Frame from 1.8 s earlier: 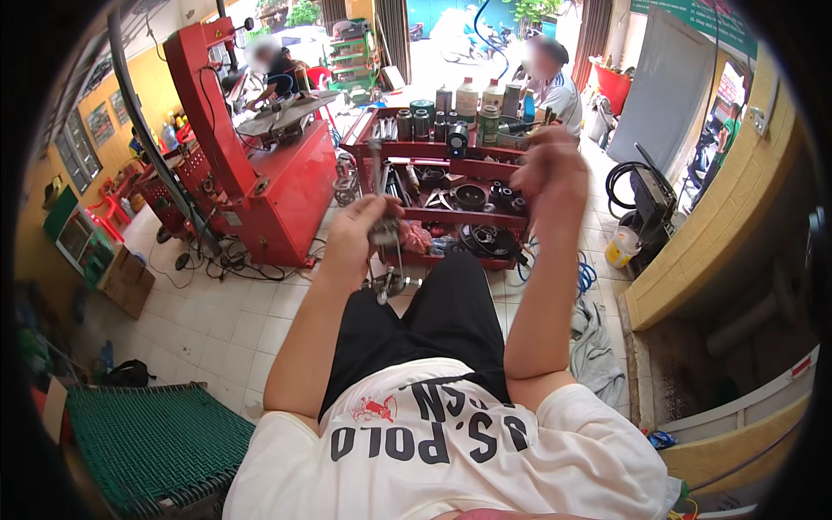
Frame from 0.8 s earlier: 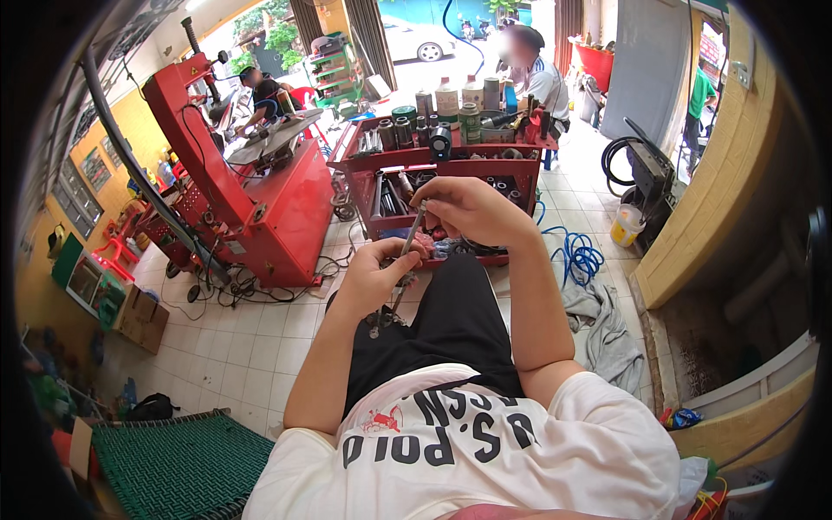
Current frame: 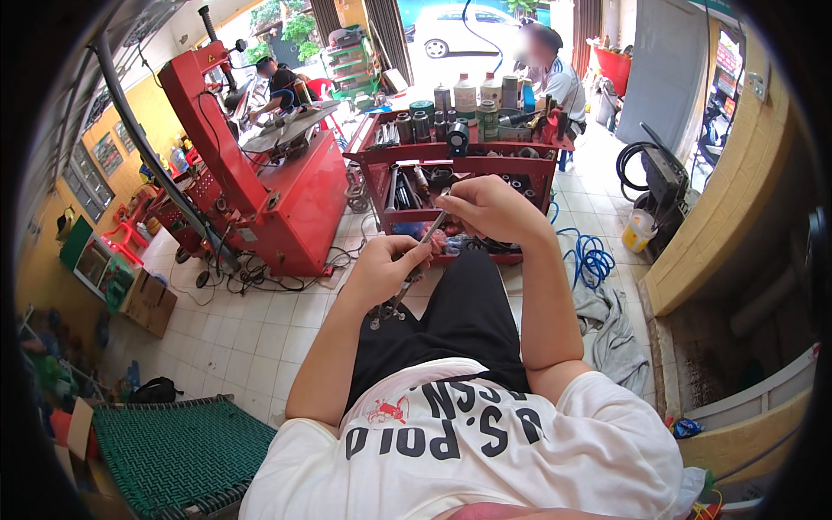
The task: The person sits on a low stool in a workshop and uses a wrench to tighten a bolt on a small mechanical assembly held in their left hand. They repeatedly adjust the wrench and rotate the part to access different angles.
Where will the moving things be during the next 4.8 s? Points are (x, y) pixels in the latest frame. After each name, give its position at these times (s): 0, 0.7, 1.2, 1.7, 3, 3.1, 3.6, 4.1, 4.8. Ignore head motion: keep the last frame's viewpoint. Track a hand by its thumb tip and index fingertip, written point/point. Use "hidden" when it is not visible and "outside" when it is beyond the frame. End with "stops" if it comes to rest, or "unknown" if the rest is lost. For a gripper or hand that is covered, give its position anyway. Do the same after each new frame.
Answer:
metal puller assembly with long threaded rod: (416, 266) (413, 271) (412, 274) (411, 282) (427, 230) (425, 225) (385, 218) (377, 250) (381, 218)
left hand: (426, 247)/(427, 261) (425, 255)/(422, 267) (425, 256)/(423, 266) (427, 261)/(430, 269) (421, 279)/(419, 241) (417, 261)/(414, 235) (341, 216)/(373, 227) (334, 230)/(350, 243) (353, 211)/(374, 211)
right hand: (447, 203)/(457, 213) (445, 214)/(456, 221) (444, 216)/(442, 213) (442, 230)/(439, 224) (440, 164)/(441, 168) (439, 159)/(439, 163) (446, 166)/(442, 170) (418, 261)/(423, 269) (409, 241)/(411, 248)

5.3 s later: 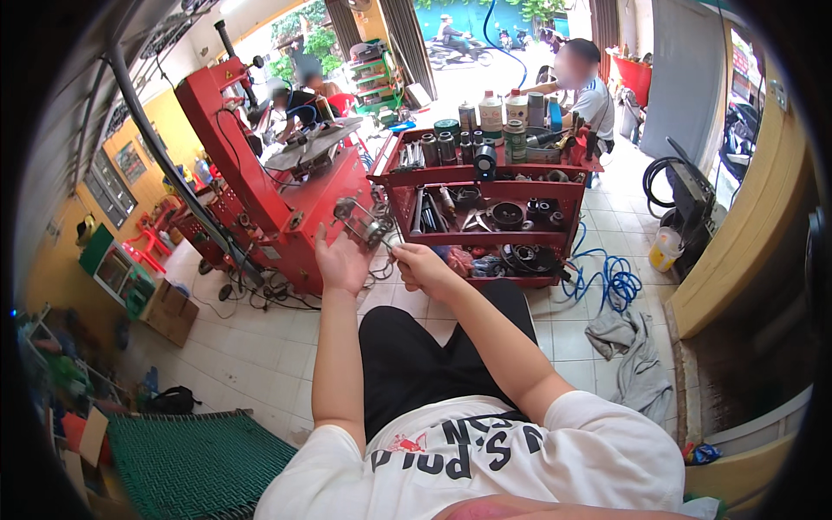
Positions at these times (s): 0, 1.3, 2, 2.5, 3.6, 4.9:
metal puller assembly with long threaded rod: (372, 230) (368, 199) (387, 188) (366, 206) (378, 253) (383, 213)
left hand: (322, 223)/(358, 211) (341, 213)/(378, 199) (340, 221)/(363, 201) (333, 196)/(363, 176) (349, 250)/(369, 238) (349, 209)/(373, 196)
right hand: (395, 248)/(395, 261) (405, 231)/(399, 244) (418, 220)/(412, 229) (402, 234)/(400, 248) (415, 259)/(424, 268) (436, 218)/(440, 231)

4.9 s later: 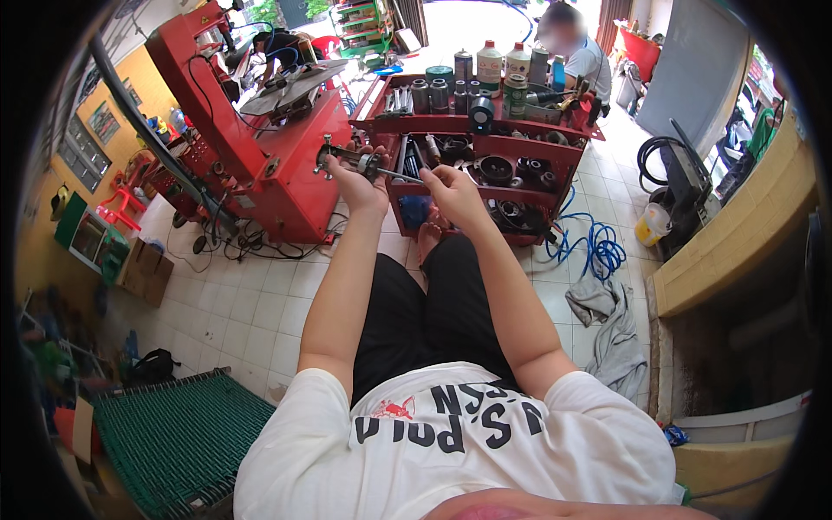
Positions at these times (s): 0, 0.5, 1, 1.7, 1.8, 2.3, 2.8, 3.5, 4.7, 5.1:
metal puller assembly with long threaded rod: (364, 164) (335, 127) (328, 149) (333, 161) (334, 160) (337, 160) (334, 161) (336, 163) (340, 169) (340, 170)
left hand: (326, 159)/(354, 145) (296, 132)/(320, 113) (299, 159)/(315, 144) (304, 168)/(319, 154) (305, 168)/(320, 154) (308, 168)/(324, 154) (305, 169)/(322, 155) (306, 170)/(322, 156) (311, 175)/(327, 165) (312, 176)/(327, 165)
right hand: (423, 172)/(426, 186) (395, 122)/(401, 125) (381, 135)/(384, 140) (393, 149)/(395, 160) (391, 149)/(393, 160) (396, 145)/(399, 158) (395, 146)/(396, 159) (394, 155)/(397, 163) stops

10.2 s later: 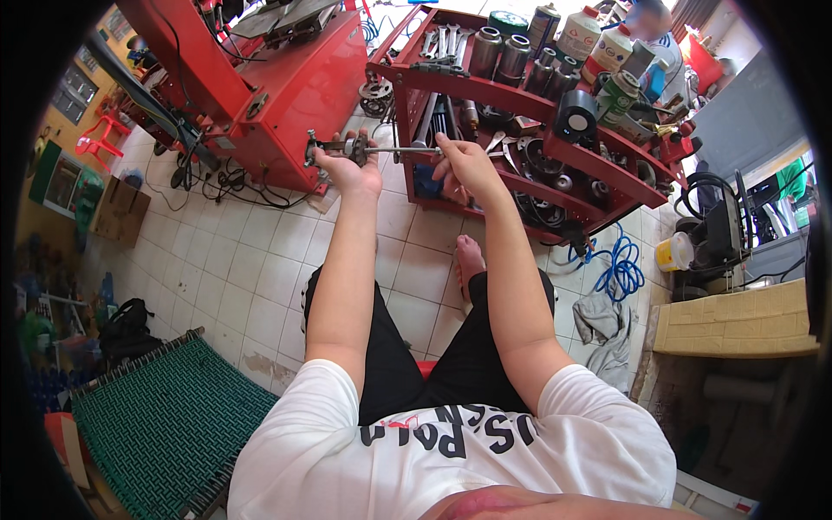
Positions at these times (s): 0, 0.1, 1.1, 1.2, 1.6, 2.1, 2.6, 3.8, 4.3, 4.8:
right hand: (436, 145)/(438, 162) (434, 148)/(439, 165) (437, 146)/(438, 161) (437, 147)/(438, 159) (434, 157)/(438, 153) (434, 149)/(438, 157) (437, 145)/(438, 156) (434, 160)/(436, 166) (436, 166)/(436, 175) (435, 167)/(436, 174)

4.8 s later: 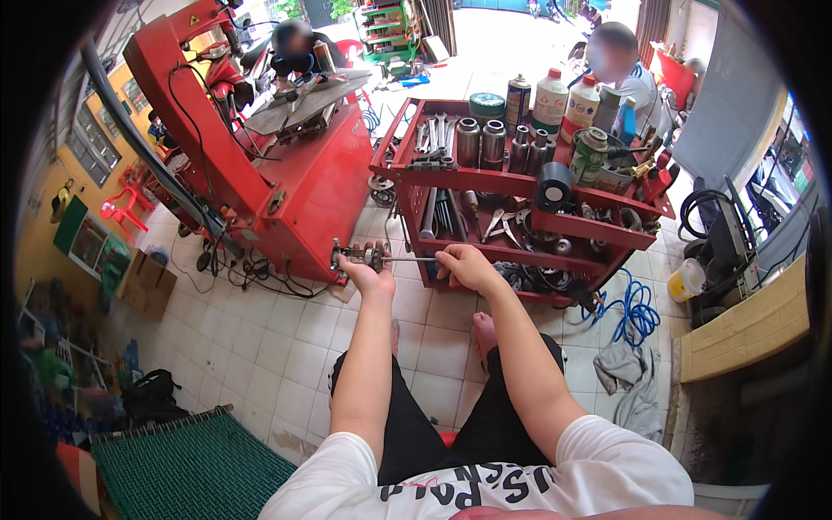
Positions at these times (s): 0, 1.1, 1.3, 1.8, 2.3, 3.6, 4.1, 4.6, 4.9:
metal puller assembly with long threaded rod: (369, 257) (370, 258) (369, 256) (369, 256) (375, 251) (392, 248) (396, 249) stops
left hand: (337, 253)/(358, 245) (337, 256)/(357, 246) (337, 256)/(358, 246) (336, 256)/(357, 245) (341, 245)/(362, 235) (359, 237)/(381, 228) (363, 236)/(385, 228) stops
right hand: (438, 255)/(440, 261) (433, 260)/(437, 271) (434, 257)/(438, 263) (434, 256)/(438, 262) (432, 259)/(439, 265) (423, 266)/(433, 272) stops

